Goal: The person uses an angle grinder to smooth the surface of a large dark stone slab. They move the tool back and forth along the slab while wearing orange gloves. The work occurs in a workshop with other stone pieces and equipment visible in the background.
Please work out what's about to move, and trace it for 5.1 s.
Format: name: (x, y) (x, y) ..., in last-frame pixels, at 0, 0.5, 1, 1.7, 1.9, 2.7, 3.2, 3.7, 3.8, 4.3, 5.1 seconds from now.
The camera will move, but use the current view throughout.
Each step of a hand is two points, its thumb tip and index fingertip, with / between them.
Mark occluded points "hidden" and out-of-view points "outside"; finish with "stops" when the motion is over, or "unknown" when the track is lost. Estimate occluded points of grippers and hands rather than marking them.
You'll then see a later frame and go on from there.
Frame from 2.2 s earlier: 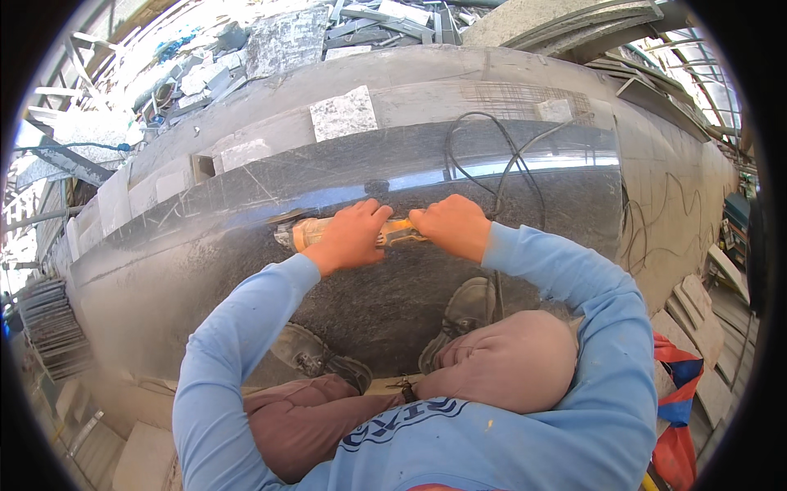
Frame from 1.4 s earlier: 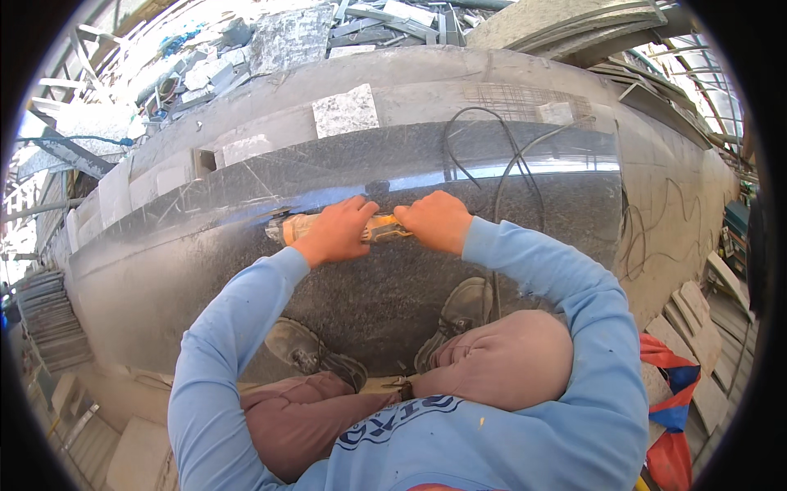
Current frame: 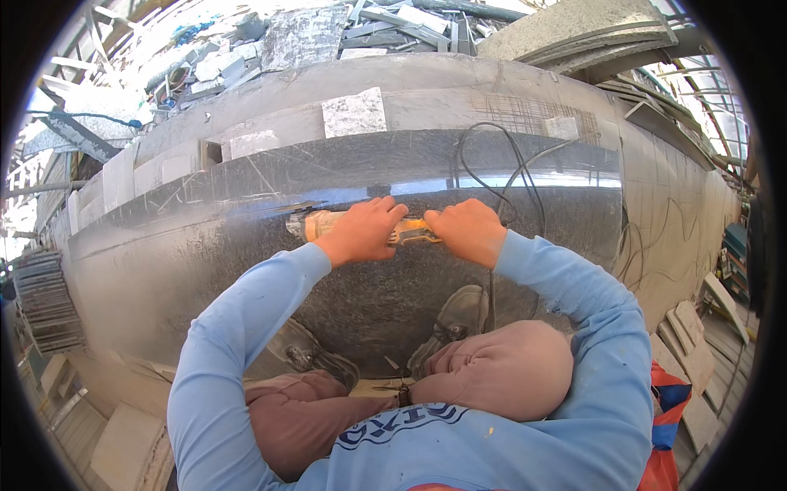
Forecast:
yellow corded angle grinder: (396, 230) (387, 230) (377, 227) (394, 229) (407, 229) (390, 227) (404, 226) (415, 227) (405, 226) (418, 226) (402, 226)
left hand: (389, 247)/(402, 214) (381, 247)/(392, 213) (372, 246)/(383, 212) (386, 246)/(398, 213) (401, 247)/(413, 213) (384, 245)/(394, 211) (398, 245)/(409, 212) (409, 246)/(422, 212) (399, 246)/(410, 211) (412, 245)/(425, 211) (396, 243)/(409, 211)
right hand: (445, 233)/(443, 227) (436, 233)/(431, 224) (423, 230)/(421, 222) (440, 234)/(439, 225) (455, 234)/(454, 225) (434, 230)/(433, 221) (451, 231)/(448, 222) (463, 231)/(462, 224) (451, 231)/(450, 223) (466, 230)/(465, 223) (447, 228)/(446, 221)

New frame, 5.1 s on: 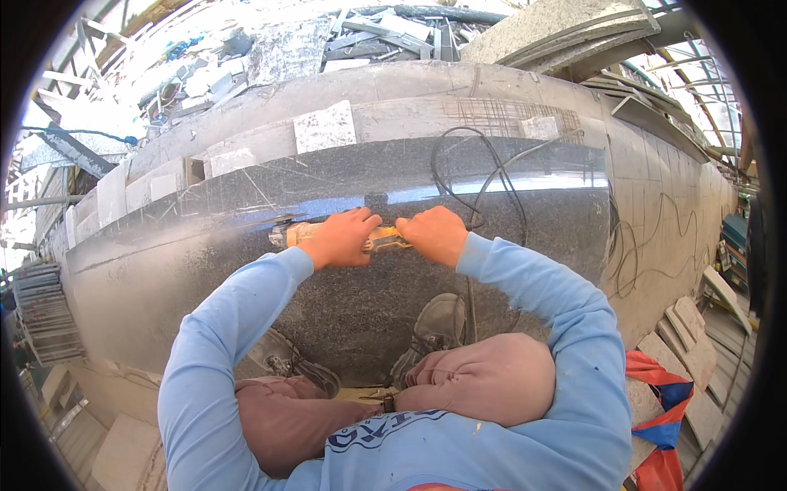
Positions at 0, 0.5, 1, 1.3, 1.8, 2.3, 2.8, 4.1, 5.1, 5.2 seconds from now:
yellow corded angle grinder: (373, 237) (383, 237) (390, 237) (390, 237) (381, 233) (385, 235) (392, 235) stops
left hand: (368, 254)/(379, 222) (377, 256)/(388, 223) (383, 255)/(396, 222) (384, 254)/(396, 223) (373, 253)/(384, 221) (380, 254)/(389, 222) (386, 253)/(397, 221) (389, 250)/(400, 219) (393, 253)/(405, 220) unknown
right hand: (417, 238)/(416, 231) (428, 239)/(426, 232) (437, 238)/(434, 231) (440, 240)/(436, 231) (427, 236)/(422, 228) (430, 235)/(428, 227) (439, 237)/(435, 229) stops

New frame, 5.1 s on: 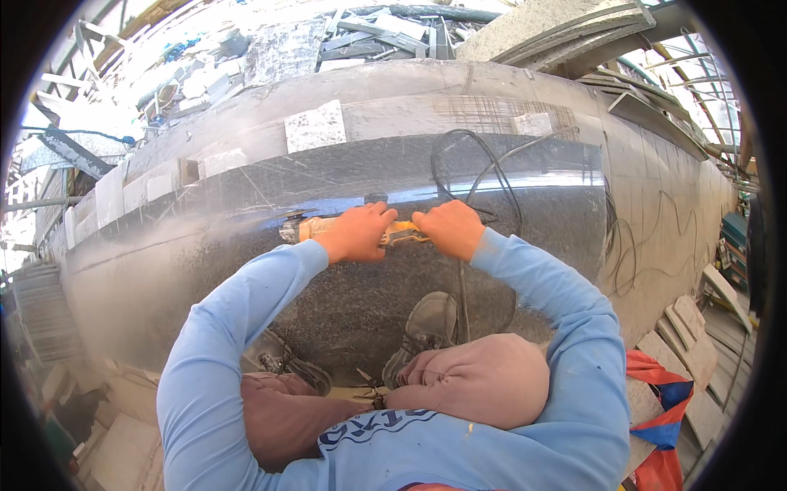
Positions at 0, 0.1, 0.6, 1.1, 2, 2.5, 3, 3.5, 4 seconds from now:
yellow corded angle grinder: (386, 232) (385, 231) (389, 232) (401, 231) (412, 232) (404, 230) stops
right hand: (432, 233)/(429, 226) (430, 233)/(427, 225) (435, 232)/(431, 224) (446, 231)/(442, 224) (460, 234)/(454, 226) (449, 233)/(444, 226) stops

